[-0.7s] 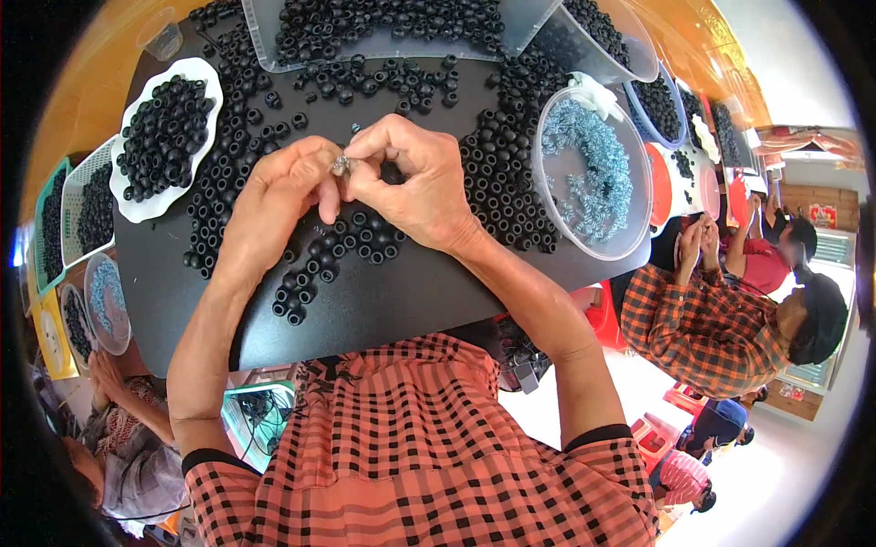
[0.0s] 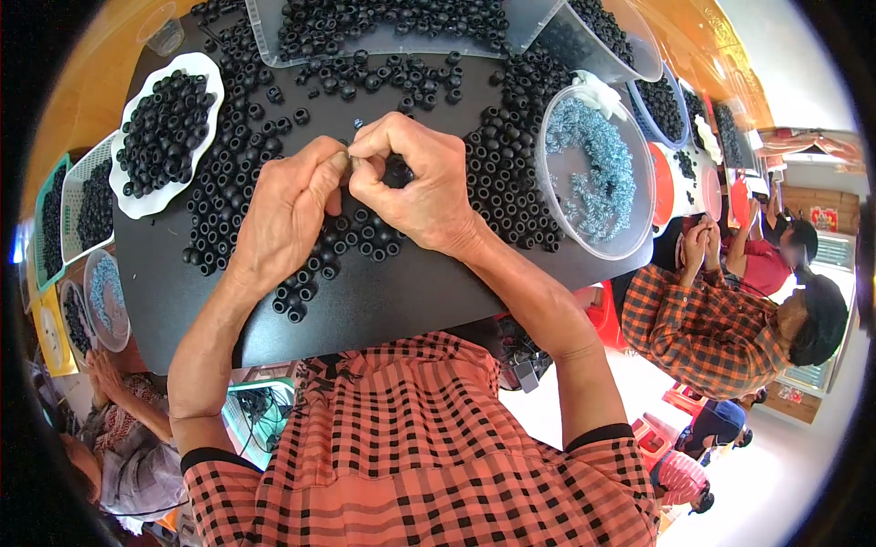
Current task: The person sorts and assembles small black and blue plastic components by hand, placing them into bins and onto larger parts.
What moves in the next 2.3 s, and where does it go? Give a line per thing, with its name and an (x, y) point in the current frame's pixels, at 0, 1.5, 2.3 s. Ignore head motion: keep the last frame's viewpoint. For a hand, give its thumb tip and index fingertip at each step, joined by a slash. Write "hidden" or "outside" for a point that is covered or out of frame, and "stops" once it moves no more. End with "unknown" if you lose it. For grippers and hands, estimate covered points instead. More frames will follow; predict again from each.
left hand: (341, 161)/(338, 172) (341, 154)/(336, 184) (261, 91)/(289, 124)
right hand: (360, 163)/(362, 153) (360, 163)/(367, 154) (376, 136)/(376, 129)

